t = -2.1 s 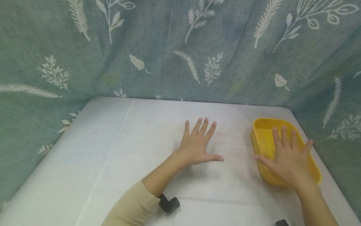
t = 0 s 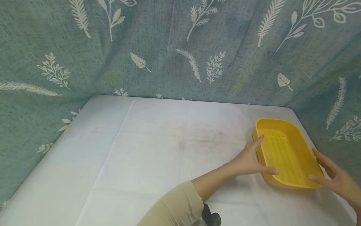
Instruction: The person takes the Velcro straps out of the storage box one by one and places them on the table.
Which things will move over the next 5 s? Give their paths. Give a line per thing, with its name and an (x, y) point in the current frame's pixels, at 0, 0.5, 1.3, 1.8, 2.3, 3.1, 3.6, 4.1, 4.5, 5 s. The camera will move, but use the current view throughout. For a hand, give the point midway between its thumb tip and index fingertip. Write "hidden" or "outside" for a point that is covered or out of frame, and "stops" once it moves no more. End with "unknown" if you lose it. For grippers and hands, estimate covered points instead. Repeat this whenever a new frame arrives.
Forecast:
yellow plastic storage box: (288, 153) (288, 153) (287, 153) (283, 152) (279, 151) (270, 149) (263, 149) (259, 147) (255, 146) (247, 145)
left hand: (263, 151) (264, 157) (260, 156) (256, 155) (252, 154) (243, 152) (237, 150) (232, 150) (228, 149) (221, 148)
right hand: (302, 159) (300, 161) (299, 163) (297, 162) (292, 161) (282, 159) (276, 158) (271, 157) (266, 155) (260, 154)

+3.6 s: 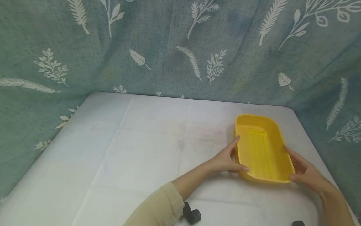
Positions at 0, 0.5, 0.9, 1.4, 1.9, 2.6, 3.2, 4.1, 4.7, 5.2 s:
yellow plastic storage box: (263, 149) (259, 147) (255, 146) (247, 145) (240, 145) (231, 145) (225, 145) (214, 144) (209, 145) (208, 145)
left hand: (236, 150) (232, 149) (228, 149) (221, 147) (214, 147) (204, 148) (198, 148) (186, 149) (181, 150) (179, 148)
right hand: (275, 158) (270, 157) (266, 155) (259, 154) (252, 153) (242, 153) (236, 153) (226, 154) (224, 156) (222, 155)

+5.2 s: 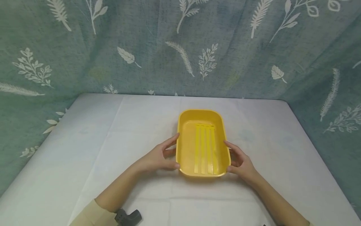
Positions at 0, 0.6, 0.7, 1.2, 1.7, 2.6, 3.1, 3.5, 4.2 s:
yellow Velcro strap: (214, 149) (214, 149) (214, 149) (214, 149) (214, 149) (214, 149) (214, 149) (218, 150) (218, 143)
left hand: (172, 148) (173, 132) (173, 128) (186, 117) (203, 119) (205, 127) (206, 130) (209, 132) (213, 122)

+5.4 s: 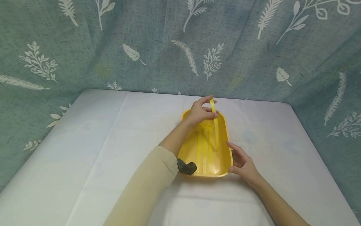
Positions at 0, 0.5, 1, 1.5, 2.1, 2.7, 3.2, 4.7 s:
yellow Velcro strap: (216, 124) (208, 117) (199, 114) (184, 113) (170, 126) (162, 149) (162, 153) (163, 147)
left hand: (209, 105) (201, 97) (193, 94) (179, 93) (167, 107) (160, 130) (161, 134) (160, 133)

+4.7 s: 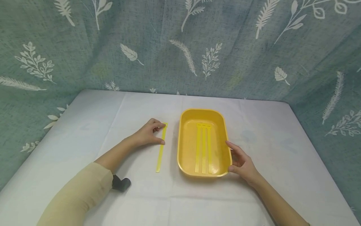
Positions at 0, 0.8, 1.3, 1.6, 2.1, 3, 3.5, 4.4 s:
left hand: (159, 133) (164, 122) (175, 110) (183, 108) (197, 113) (203, 128) (205, 131) (209, 133)

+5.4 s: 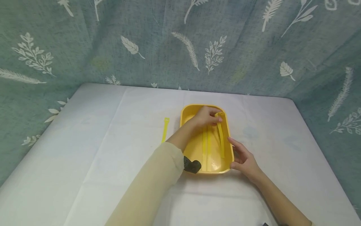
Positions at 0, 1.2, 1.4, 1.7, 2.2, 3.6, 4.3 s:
yellow Velcro strap: (221, 134) (219, 117) (218, 113) (214, 110) (201, 106) (160, 123) (151, 143)
left hand: (216, 116) (217, 100) (214, 99) (209, 96) (197, 93) (159, 107) (151, 128)

